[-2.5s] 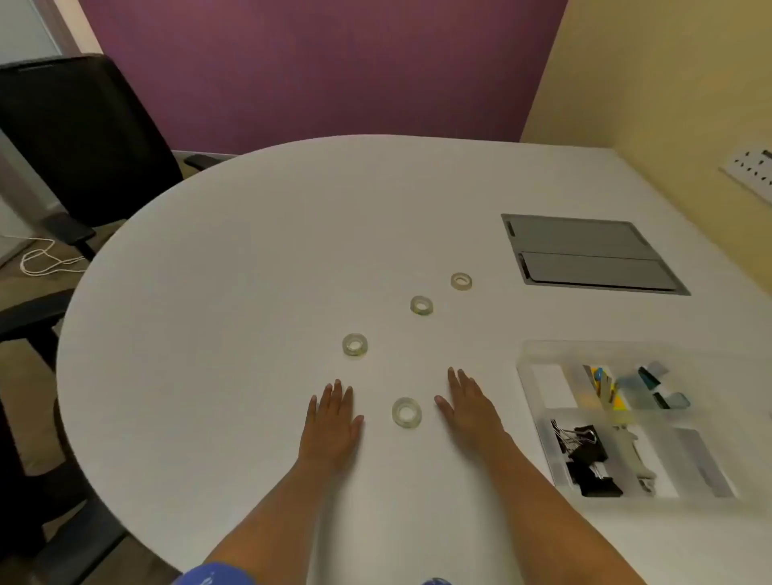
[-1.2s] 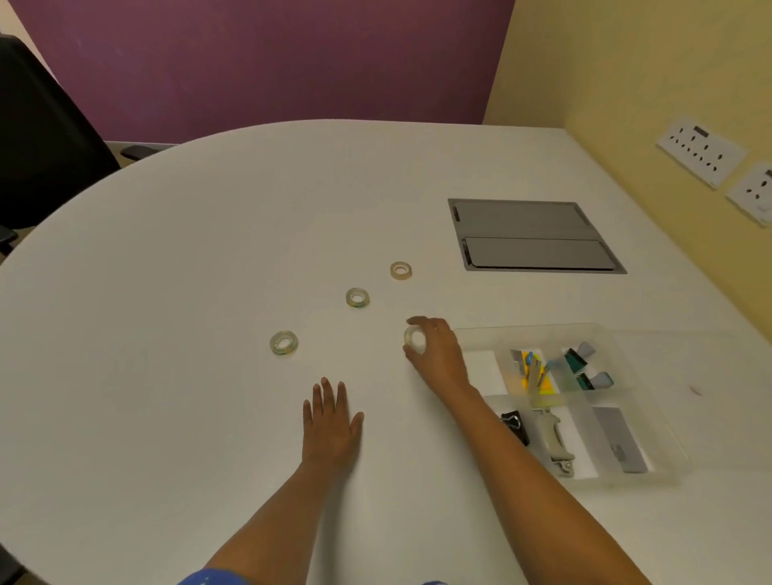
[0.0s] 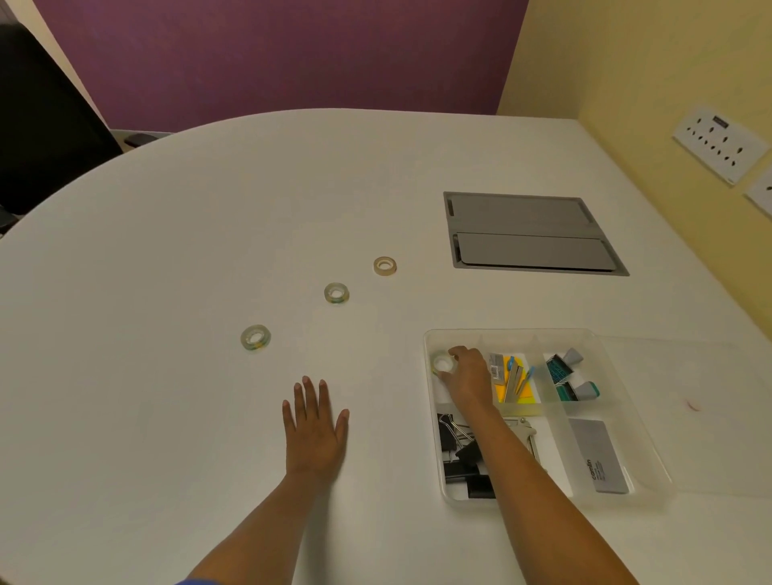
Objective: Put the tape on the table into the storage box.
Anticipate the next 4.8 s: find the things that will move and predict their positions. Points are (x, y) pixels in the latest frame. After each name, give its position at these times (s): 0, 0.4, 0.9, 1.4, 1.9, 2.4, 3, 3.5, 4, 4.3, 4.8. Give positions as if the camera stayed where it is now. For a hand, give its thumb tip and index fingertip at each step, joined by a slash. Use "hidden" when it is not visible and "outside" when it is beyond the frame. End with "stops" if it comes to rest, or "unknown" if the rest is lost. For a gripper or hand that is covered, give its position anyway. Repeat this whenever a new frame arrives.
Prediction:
beige tape roll: (385, 265) (385, 265) (385, 265) (383, 268) (413, 288) (453, 363) stops
clear tape roll: (337, 293) (337, 293) (337, 293) (337, 293) (337, 293) (337, 293) (337, 293) (335, 292) (333, 293) (340, 285) (407, 294)
left hand: (341, 409)/(316, 378) (346, 401)/(324, 369) (350, 370)/(334, 338) (351, 355)/(336, 325) stops
right hand: (440, 373)/(452, 351) (442, 354)/(448, 338) (372, 295)/(377, 278) (383, 276)/(391, 265) (403, 295)/(414, 277) (451, 371)/(457, 347) (413, 318)/(416, 302) (339, 296)/(343, 273) (332, 294)/(340, 276) (335, 291)/(347, 267) (400, 303)/(412, 281)

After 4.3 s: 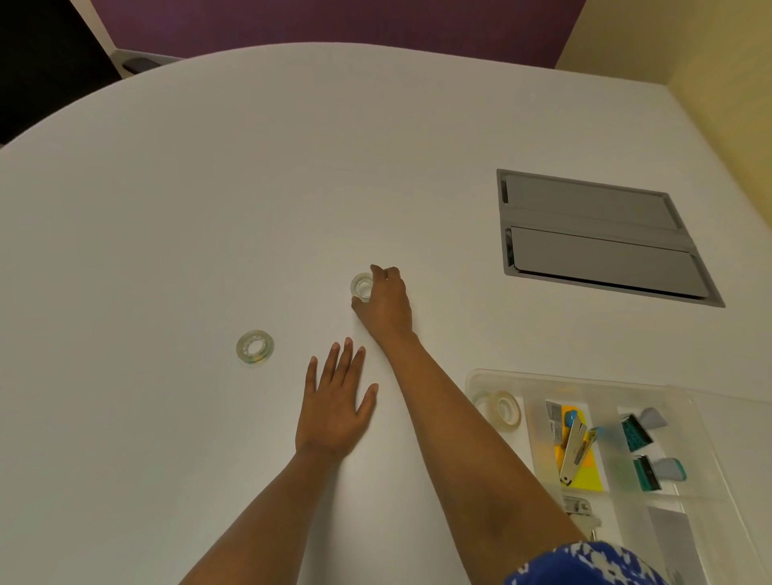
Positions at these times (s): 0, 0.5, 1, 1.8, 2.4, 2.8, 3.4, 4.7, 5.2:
clear tape roll: (363, 287) (451, 317) (492, 414) (490, 425) (489, 434) stops
clear tape roll: (255, 346) (255, 346) (255, 346) (255, 346) (255, 346) (298, 348) (376, 351) (515, 448) (517, 455)
right hand: (357, 297)/(375, 265) (442, 331)/(460, 301) (490, 433)/(496, 391) (437, 359)/(435, 339) (262, 355)/(271, 319) (254, 356)/(242, 335) (364, 355)/(361, 329) (509, 427)/(510, 409) (524, 407)/(526, 390)

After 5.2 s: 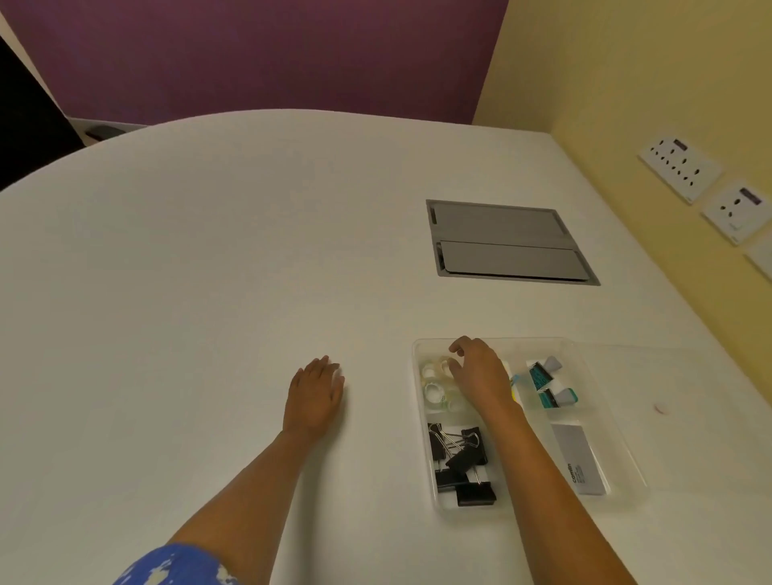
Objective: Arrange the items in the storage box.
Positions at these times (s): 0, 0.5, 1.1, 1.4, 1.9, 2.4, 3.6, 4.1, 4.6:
left hand: (336, 377)/(335, 362) (390, 363)/(398, 354) (442, 375)/(433, 360) (439, 374)/(429, 365) (440, 375)/(429, 380) (440, 375)/(427, 385) (442, 364)/(430, 349) (441, 372)/(435, 365) (438, 382)/(433, 373)
right hand: (453, 357)/(454, 347) (482, 362)/(482, 350) (470, 365)/(459, 354) (455, 373)/(450, 363) (454, 368)/(452, 364) (465, 372)/(456, 361) (459, 363)/(449, 346) (466, 385)/(457, 375) (468, 377)/(462, 368)

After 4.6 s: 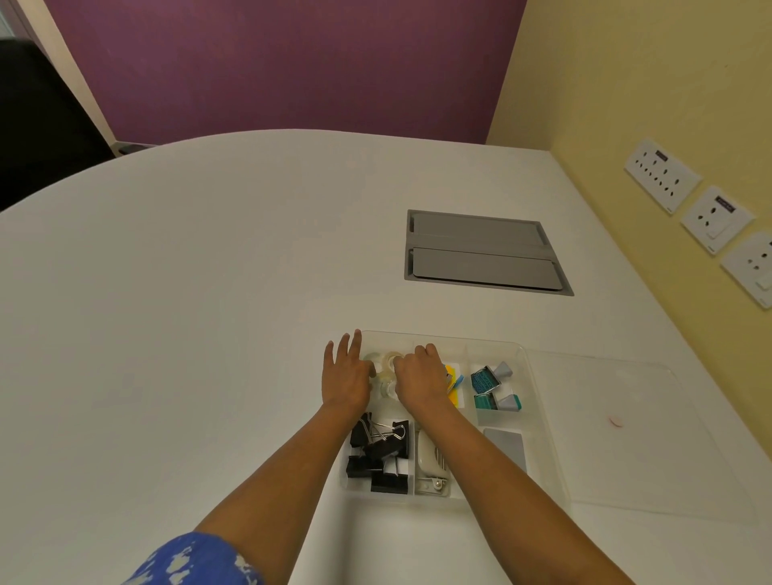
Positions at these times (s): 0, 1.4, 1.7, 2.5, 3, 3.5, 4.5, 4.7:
left hand: (375, 375)/(374, 367) (384, 370)/(381, 345) (386, 369)/(381, 345) (382, 366)/(377, 347) (391, 366)/(388, 351) (388, 364)/(387, 348) (355, 384)/(357, 364) (359, 385)/(361, 364)
right hand: (408, 374)/(405, 365) (399, 356)/(388, 344) (394, 361)/(390, 347) (407, 352)/(389, 337) (425, 347)/(413, 338) (418, 350)/(409, 340) (421, 395)/(414, 378) (430, 396)/(422, 380)

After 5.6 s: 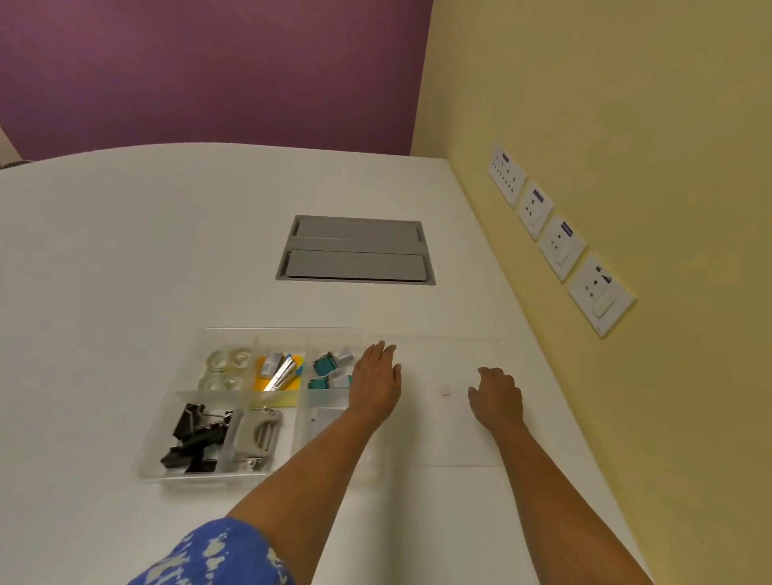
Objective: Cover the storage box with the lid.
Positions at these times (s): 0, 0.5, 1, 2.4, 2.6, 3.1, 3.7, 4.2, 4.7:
clear plastic lid with red dot: (443, 397) (448, 397) (462, 392) (320, 309) (287, 339) (265, 389) (267, 399) (276, 400) (279, 397)
left hand: (396, 362)/(391, 342) (399, 385)/(372, 369) (402, 358)/(378, 358) (216, 308)/(227, 280) (185, 311)/(205, 321) (157, 348)/(173, 364) (169, 347)/(174, 355) (204, 327)/(208, 322) (199, 327)/(205, 328)
right hand: (474, 384)/(484, 366) (517, 395)/(528, 384) (527, 381)/(534, 368) (420, 318)/(422, 314) (384, 344)/(396, 336) (368, 375)/(374, 369) (366, 359)/(376, 353) (363, 334)/(369, 334) (364, 327)/(366, 337)

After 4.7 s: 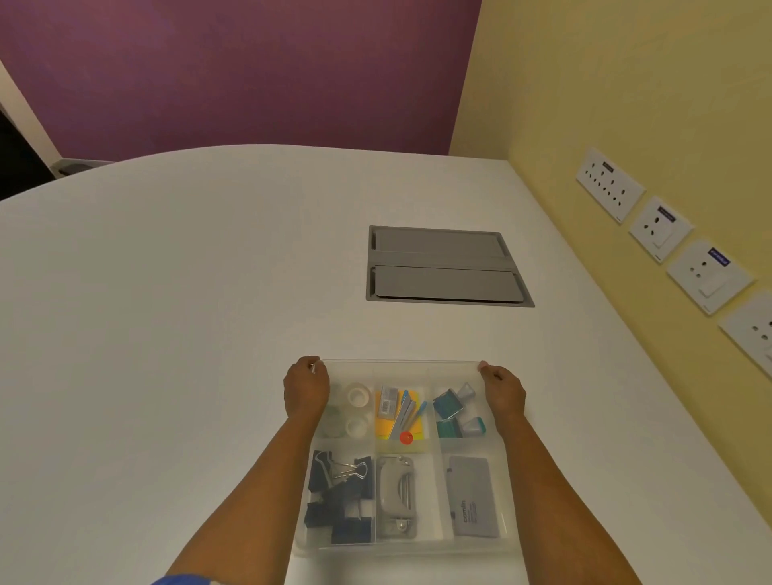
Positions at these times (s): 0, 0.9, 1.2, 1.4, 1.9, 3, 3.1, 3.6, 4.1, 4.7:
left hand: (314, 362)/(314, 361) (313, 356)/(323, 370) (313, 357)/(323, 373) (313, 358)/(322, 373) (346, 372)/(334, 350) (296, 477)/(307, 474) (296, 483)/(308, 481) (295, 485)/(309, 488) (293, 492)/(303, 484) (292, 531)/(308, 551)
right hand: (487, 363)/(483, 372) (485, 364)/(484, 371) (485, 364)/(483, 373) (484, 364)/(483, 373) (454, 380)/(464, 358) (522, 481)/(508, 477) (527, 486)/(508, 485) (526, 490)/(509, 481) (527, 496)/(520, 486) (521, 522)/(520, 516)

